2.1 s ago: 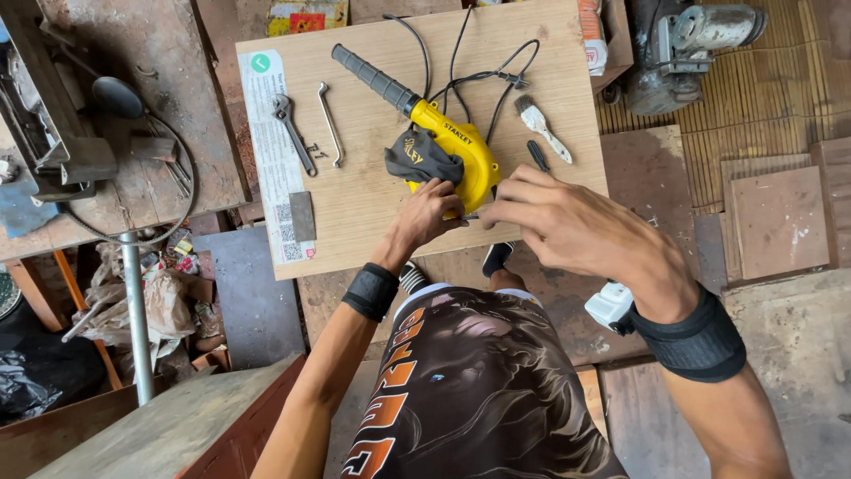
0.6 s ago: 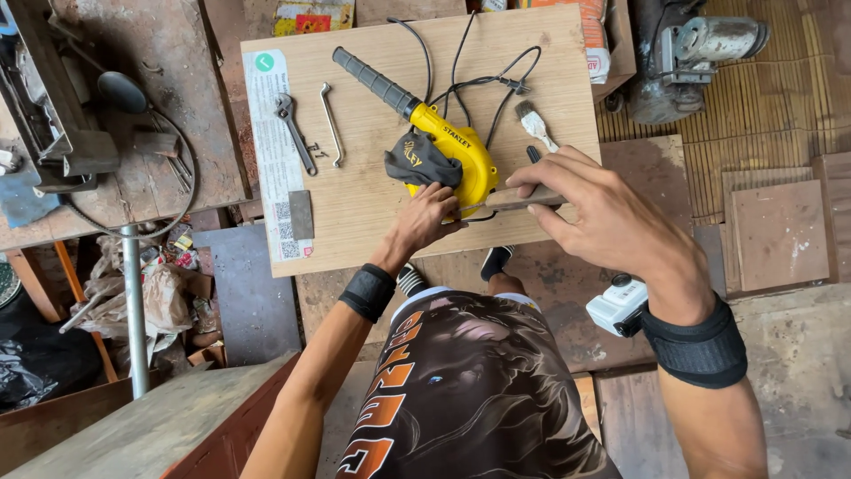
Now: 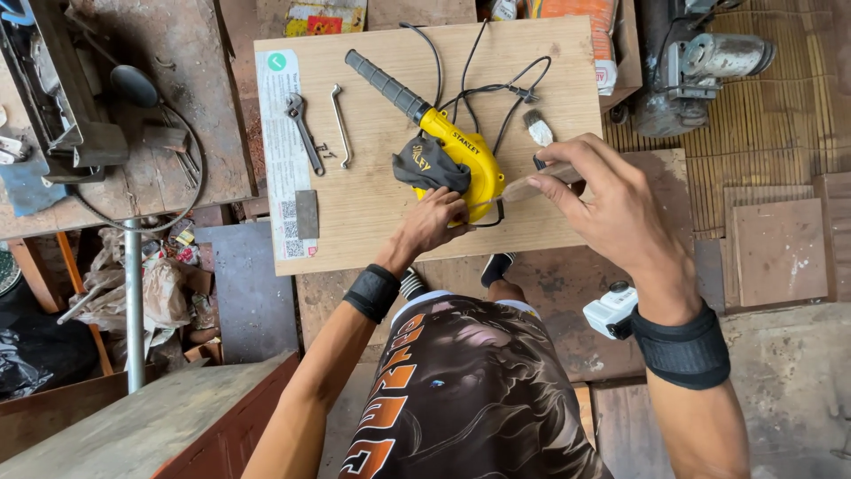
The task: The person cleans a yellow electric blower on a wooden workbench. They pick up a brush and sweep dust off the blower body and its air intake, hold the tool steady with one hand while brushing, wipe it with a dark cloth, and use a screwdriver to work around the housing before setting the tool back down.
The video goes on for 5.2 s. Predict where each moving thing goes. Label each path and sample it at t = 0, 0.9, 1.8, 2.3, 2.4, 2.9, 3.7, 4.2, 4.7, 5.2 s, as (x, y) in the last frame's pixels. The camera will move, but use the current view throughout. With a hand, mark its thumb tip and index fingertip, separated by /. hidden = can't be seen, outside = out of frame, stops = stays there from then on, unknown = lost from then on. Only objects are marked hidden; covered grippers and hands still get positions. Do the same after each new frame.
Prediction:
yellow electric blower with black dust bag: (460, 157) (451, 137) (461, 137) (501, 150) (509, 141) (464, 152) (438, 151) (437, 152) (431, 152) (419, 152)
wooden-handled screwdriver: (535, 185) (534, 173) (551, 160) (688, 84) (649, 91) (465, 146) (441, 143) (453, 136) (413, 150) (391, 181)
left hand: (472, 231)/(460, 223) (338, 163)/(335, 157) (432, 156)/(433, 136) (508, 206)/(526, 178) (492, 198)/(499, 180) (445, 197)/(421, 182) (452, 203)/(436, 182) (455, 202)/(445, 193) (453, 201)/(449, 197) (447, 202)/(440, 186)
right hand: (533, 186)/(542, 157) (537, 182)/(550, 138) (553, 160)/(567, 116) (711, 70)/(764, 35) (659, 85)/(697, 52) (462, 153)/(470, 120) (437, 117)/(466, 105) (454, 95)/(485, 89) (409, 120)/(431, 115) (422, 145)/(433, 167)

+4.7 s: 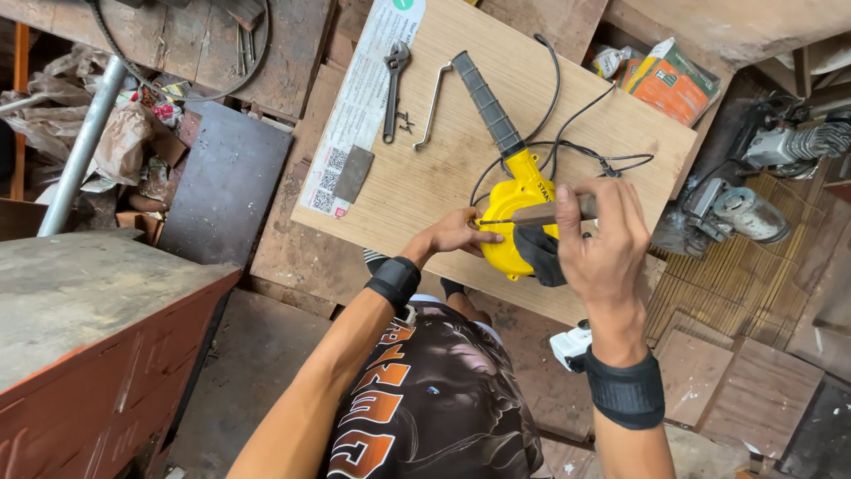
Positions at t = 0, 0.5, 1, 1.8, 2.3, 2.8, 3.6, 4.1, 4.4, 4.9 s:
yellow electric blower with black dust bag: (525, 200) (513, 192) (524, 196) (526, 224) (516, 225) (530, 226) stops
wooden-handled screwdriver: (540, 214) (504, 231) (517, 224) (521, 252) (550, 230) (556, 231) (547, 244) (555, 236) (555, 234) (543, 243)
left hand: (498, 238)/(490, 226) (491, 235)/(487, 211) (500, 229)/(492, 199) (511, 244)/(498, 211) (507, 249)/(495, 211) (510, 253)/(497, 212) (507, 252)/(491, 212) stops
right hand: (559, 187)/(579, 194) (567, 228)/(550, 242) (567, 220)/(548, 214) (579, 236)/(565, 241) (565, 227)/(586, 211) (572, 248)/(577, 206) (544, 250)/(558, 220) (570, 253)/(570, 239) (554, 238)/(578, 204) (551, 249)/(560, 224)

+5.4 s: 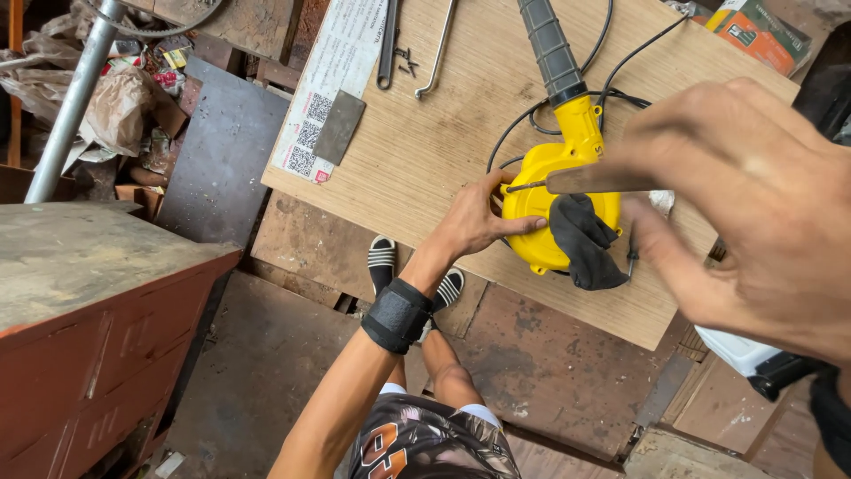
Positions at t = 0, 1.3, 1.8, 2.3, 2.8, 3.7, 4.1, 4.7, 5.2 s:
yellow electric blower with black dust bag: (569, 165) (565, 165) (566, 167) (566, 171) (562, 174) (552, 176) (547, 202) (543, 223) (542, 218)
wooden-handled screwdriver: (596, 178) (613, 177) (601, 180) (621, 196) (592, 193) (578, 199) (583, 225) (565, 253) (562, 245)
left hand: (541, 227)/(517, 183) (538, 224)/(515, 184) (537, 224)/(513, 182) (534, 223)/(510, 180) (532, 222)/(510, 168) (525, 224)/(497, 176) (496, 193)/(497, 178) (488, 196)/(491, 182) (486, 196)/(492, 185)
right hand: (648, 209)/(624, 177) (609, 204)/(629, 138) (661, 200)/(630, 168) (639, 196)/(645, 80) (623, 208)/(624, 144) (603, 199)/(625, 151) (589, 189)/(651, 133) (577, 232)/(608, 197) (575, 228)/(611, 198)

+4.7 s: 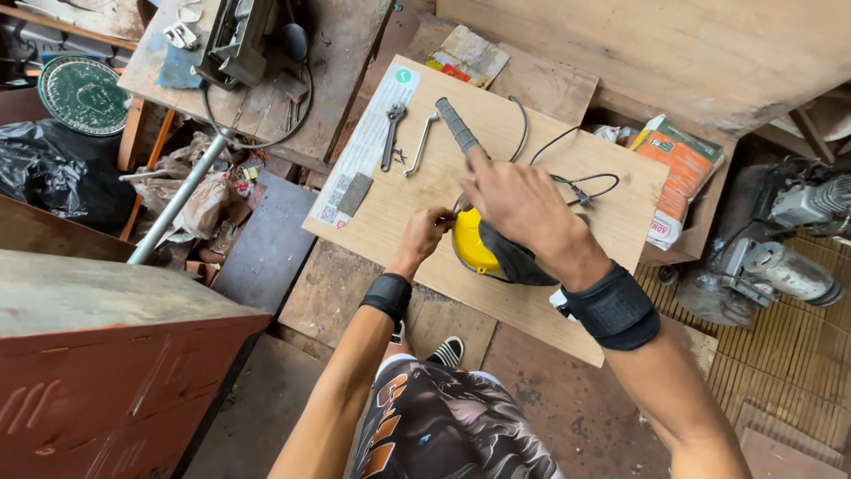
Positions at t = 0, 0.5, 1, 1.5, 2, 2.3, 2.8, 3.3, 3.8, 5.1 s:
yellow electric blower with black dust bag: (481, 224) (481, 220) (475, 203) (470, 192) (470, 192) (473, 192) (474, 188) (474, 188) (474, 188) (494, 191)
wooden-handled screwdriver: (464, 202) (463, 199) (453, 170) (447, 155) (437, 154) (450, 169) (506, 144) (526, 133) (531, 125) (552, 139)
left hand: (452, 221)/(454, 212) (451, 222)/(456, 214) (452, 223)/(454, 217) (445, 227)/(452, 221) (443, 234)/(448, 225) (442, 233)/(450, 227) (417, 175)/(420, 171) (393, 160)/(393, 156) (444, 172)/(434, 163) (498, 188)/(451, 163)
right hand: (464, 184)/(484, 167) (465, 183)/(488, 170) (459, 174)/(445, 141) (453, 163)/(440, 130) (432, 169)/(442, 138) (450, 182)/(444, 161) (504, 164)/(510, 141) (519, 134)/(543, 122) (530, 124)/(550, 110) (548, 138)/(573, 130)

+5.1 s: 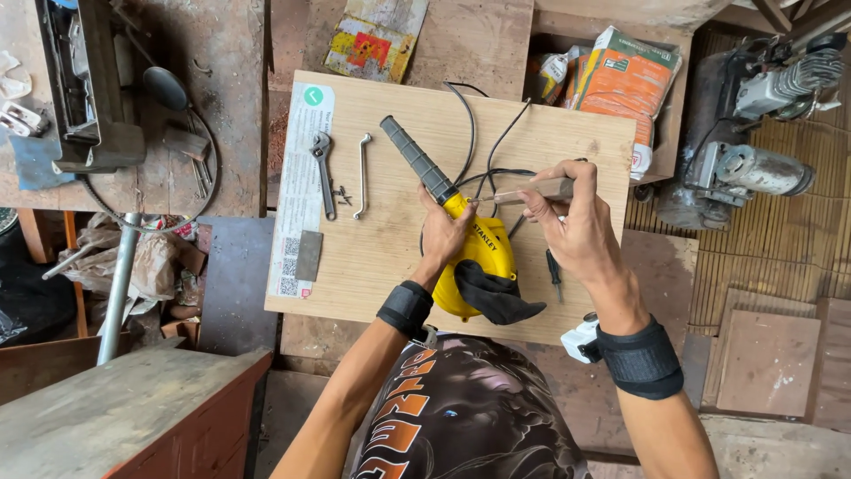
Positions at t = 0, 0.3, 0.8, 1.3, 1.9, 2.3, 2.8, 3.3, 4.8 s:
wooden-handled screwdriver: (529, 193) (528, 190) (519, 193) (502, 196) (495, 196) (499, 195) (490, 196) (499, 200) (507, 196)
left hand: (474, 202)/(414, 180) (476, 204)/(417, 180) (478, 205)/(420, 180) (479, 207)/(421, 181) (479, 210)/(428, 180) (479, 210)/(425, 179) (480, 212)/(425, 178) (476, 212)/(421, 173) (479, 204)/(475, 189)
right hand: (525, 194)/(552, 175) (520, 194)/(547, 174) (523, 185)/(548, 171) (503, 188)/(522, 177) (516, 205)/(498, 188) (520, 199)/(508, 191) (495, 199)/(489, 175) (519, 201)/(507, 190) (502, 177)/(528, 131)

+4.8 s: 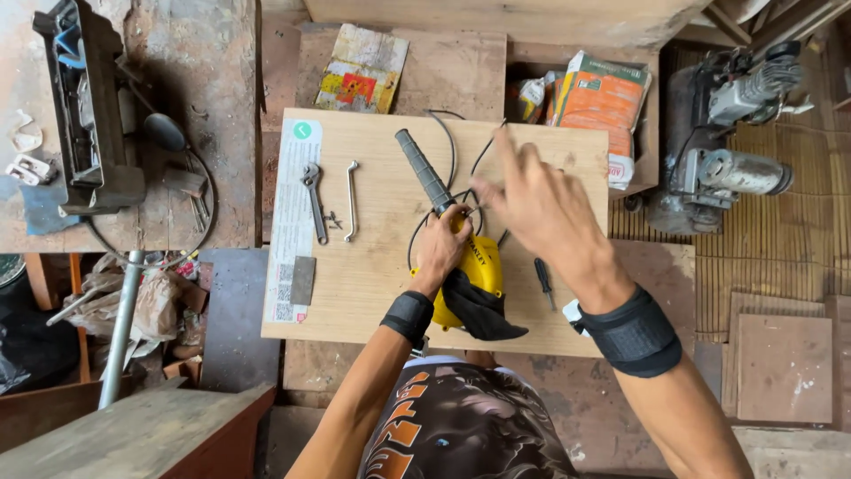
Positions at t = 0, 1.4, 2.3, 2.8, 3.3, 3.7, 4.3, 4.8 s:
right hand: (480, 185)/(500, 143) (495, 184)/(505, 154) (498, 182)/(517, 156) (494, 180)/(520, 156) (488, 188)/(495, 163) (499, 187)/(498, 149) (475, 192)/(494, 151) (509, 208)/(497, 203)

